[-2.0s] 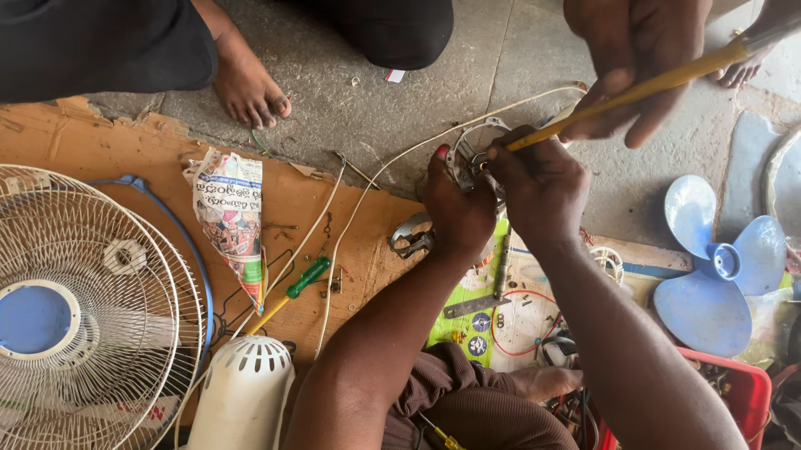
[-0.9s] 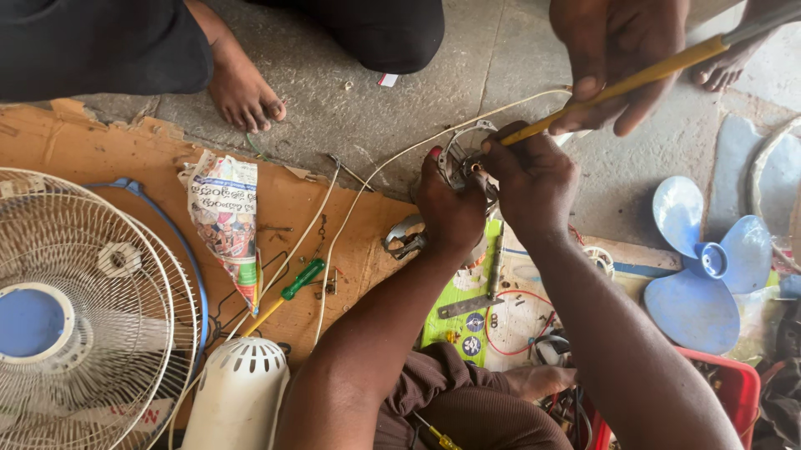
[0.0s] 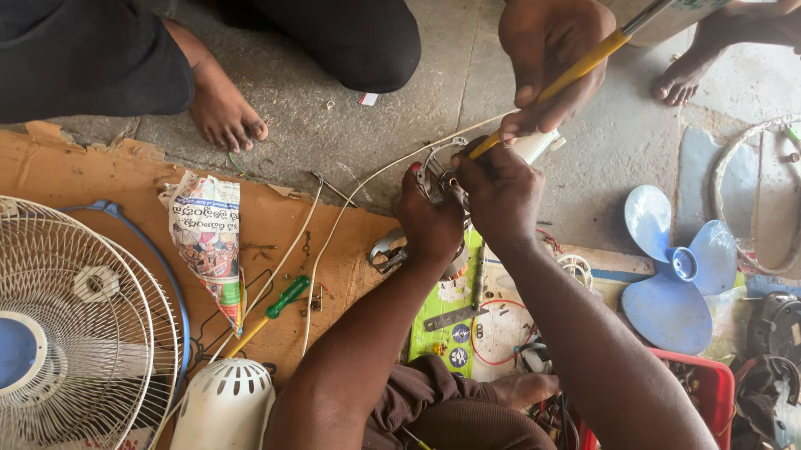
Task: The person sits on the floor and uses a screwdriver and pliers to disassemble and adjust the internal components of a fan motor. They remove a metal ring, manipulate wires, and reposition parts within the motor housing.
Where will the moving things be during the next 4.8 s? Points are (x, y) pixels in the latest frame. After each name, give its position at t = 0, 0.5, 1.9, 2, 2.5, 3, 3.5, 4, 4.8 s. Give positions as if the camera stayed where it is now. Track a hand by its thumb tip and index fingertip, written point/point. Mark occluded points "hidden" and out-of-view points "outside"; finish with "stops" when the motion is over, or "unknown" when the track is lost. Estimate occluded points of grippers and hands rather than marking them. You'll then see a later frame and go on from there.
round metal motor end cover: (449, 177) (453, 179) (460, 182) (462, 182) (460, 180) (465, 181) stops
long yellow screwdriver: (566, 80) (587, 97) (592, 115) (595, 113) (581, 110) (601, 103) (600, 100) (597, 100) (566, 81)
right hand: (459, 162)/(466, 157) (469, 160)/(475, 153) (479, 160)/(488, 163) (478, 161)/(486, 164) (474, 160)/(482, 161) (487, 161)/(500, 165) (488, 159)/(504, 164) (490, 163)/(503, 165) (485, 174)/(493, 166)

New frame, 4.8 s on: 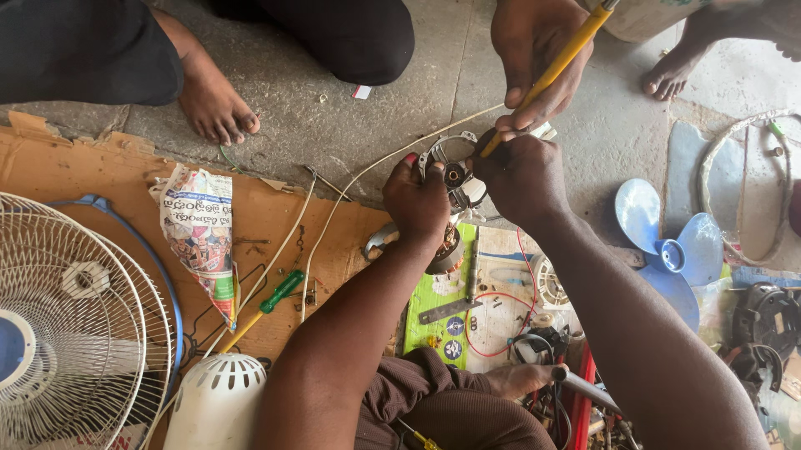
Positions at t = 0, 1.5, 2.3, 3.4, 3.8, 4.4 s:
round metal motor end cover: (456, 172) (443, 172) (427, 172) (427, 165) (434, 162) (443, 170)
long yellow screwdriver: (553, 71) (554, 74) (512, 75) (548, 94) (570, 105) (600, 127)
left hand: (436, 165)/(422, 155) (431, 158)/(418, 150) (418, 157)/(415, 151) (420, 165)/(414, 151) (452, 181)/(424, 148) (445, 178)/(407, 156)
right hand: (473, 165)/(481, 157) (456, 161)/(469, 159) (435, 153)/(449, 150) (440, 156)/(443, 147) (447, 155)/(455, 144) (462, 157)/(468, 151)

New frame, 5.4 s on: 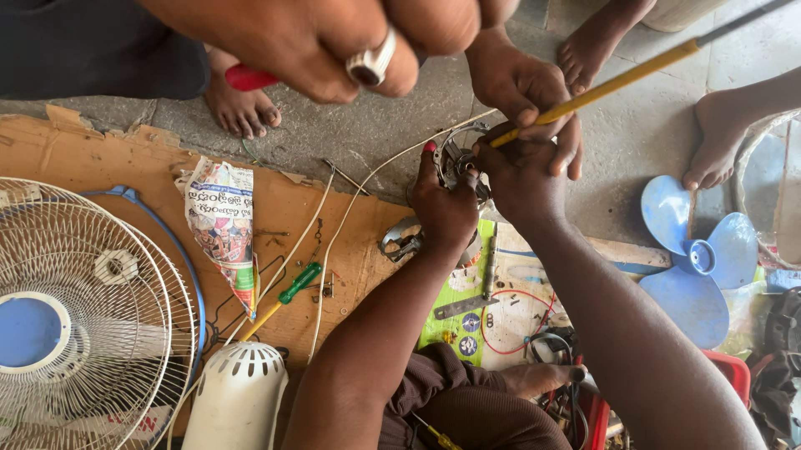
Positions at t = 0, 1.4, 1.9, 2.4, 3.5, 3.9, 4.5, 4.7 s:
round metal motor end cover: (464, 162) (467, 163) (456, 162) (454, 161) stops
long yellow screwdriver: (601, 90) (590, 87) (563, 85) (564, 79) (531, 303) (526, 312) (538, 310) (528, 313)
left hand: (474, 170)/(431, 141) (477, 170)/(432, 145) (472, 182)/(450, 142) (470, 168)/(451, 143) (438, 164)/(430, 141) (437, 163)/(422, 136) (440, 165)/(414, 138) (442, 164)/(421, 138)
right hand: (473, 140)/(483, 124) (471, 144)/(479, 132) (463, 139)/(471, 129) (463, 142)/(471, 134) (481, 315)/(479, 312) (474, 318)/(472, 319) (501, 313)/(502, 308) (481, 320)/(479, 318)

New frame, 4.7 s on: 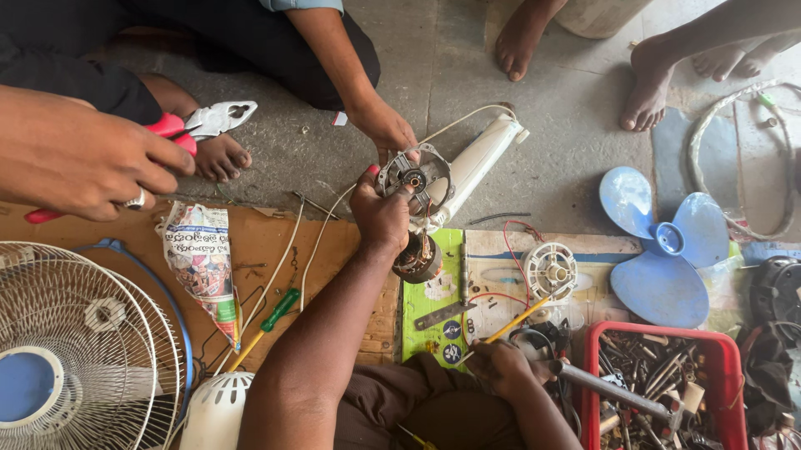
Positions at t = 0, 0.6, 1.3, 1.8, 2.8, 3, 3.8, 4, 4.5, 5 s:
round metal motor end cover: (417, 180) (416, 179) (436, 224) (400, 263) (383, 293) (391, 298) (389, 303) (390, 305) (390, 307) (389, 317)
long yellow screwdriver: (518, 320) (523, 312) (522, 307) (525, 306) (533, 307) (572, 329) (587, 380) (581, 383) (581, 382) (554, 389)
left hand: (410, 185)/(388, 164) (408, 187)/(382, 164) (429, 218)/(407, 197) (378, 252)/(374, 247) (382, 307)/(363, 272) (378, 299)/(370, 285) (381, 326)/(371, 288) (373, 334)/(368, 293) (375, 332)/(366, 292) (377, 339)/(374, 303)
right hand: (474, 333)/(471, 331) (479, 318)/(471, 321) (478, 307)/(470, 312) (488, 311)/(483, 314) (510, 322)/(509, 318) (517, 355)/(525, 338) (532, 355)/(542, 346) (529, 357)/(541, 349) (531, 354)/(539, 344) (496, 367)/(503, 357)

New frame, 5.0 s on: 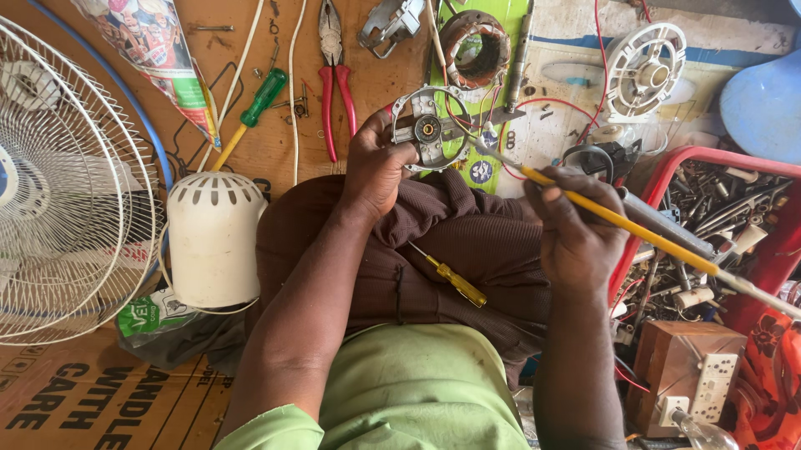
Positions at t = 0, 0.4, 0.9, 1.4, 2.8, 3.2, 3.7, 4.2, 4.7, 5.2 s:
round metal motor end cover: (429, 127) (441, 125) (485, 112) (494, 105) (388, 131) (392, 129) (397, 122) (399, 128) (431, 127) (441, 124)
long yellow screwdriver: (619, 221) (653, 223) (647, 225) (642, 218) (573, 83) (574, 87) (556, 90) (613, 63) (620, 122) (595, 150)
left hand: (414, 151)/(412, 109) (421, 118)/(432, 124) (471, 75)/(453, 95) (484, 75)/(474, 91) (374, 154)/(353, 111) (378, 152)/(366, 122) (377, 131)/(371, 120) (386, 138)/(367, 124) (411, 139)/(394, 126) (374, 103)/(348, 84)
right hand: (554, 192)/(566, 183) (617, 197)/(611, 190) (621, 200)/(615, 195) (616, 196)/(611, 193) (536, 128)/(545, 111) (560, 129)/(565, 103) (529, 135)/(532, 117) (570, 132)/(586, 97) (531, 161)/(554, 135) (535, 161)/(555, 124)

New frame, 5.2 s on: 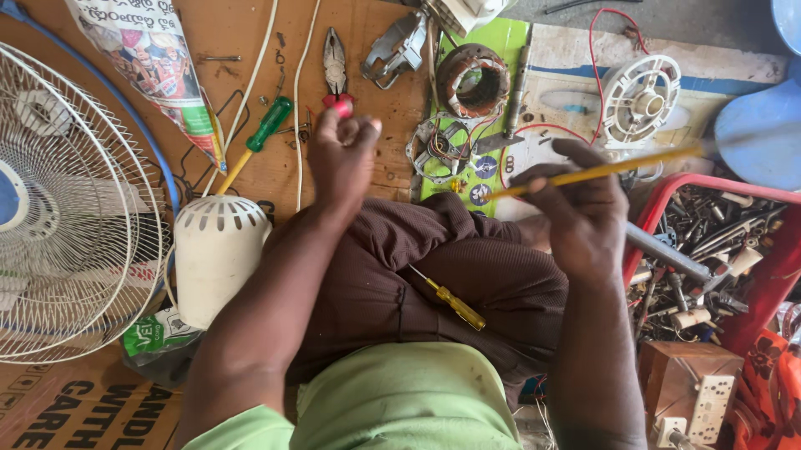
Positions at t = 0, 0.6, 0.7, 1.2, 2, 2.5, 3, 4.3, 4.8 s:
long yellow screwdriver: (593, 172) (283, 255) (264, 271) (228, 274) (358, 131) (399, 102) (425, 104) (441, 159) (442, 136)
red-handled pliers: (337, 95) (337, 95) (337, 95) (344, 107) (605, 214) (631, 234) (632, 233) (653, 333) (680, 306)
left hand: (379, 122)/(354, 103) (244, 255)/(225, 216) (222, 273)/(199, 235) (177, 284)/(143, 241) (370, 136)/(370, 93) (420, 108)/(424, 73) (446, 109)/(455, 85) (461, 155)/(482, 145) (453, 131)/(461, 130)
right hand: (536, 182)/(554, 147) (371, 178)/(396, 136) (358, 183)/(395, 125) (368, 167)/(381, 141) (565, 240)/(594, 211) (585, 249)/(603, 202) (586, 251)/(604, 212) (554, 277)/(549, 206) (557, 258)/(616, 181)

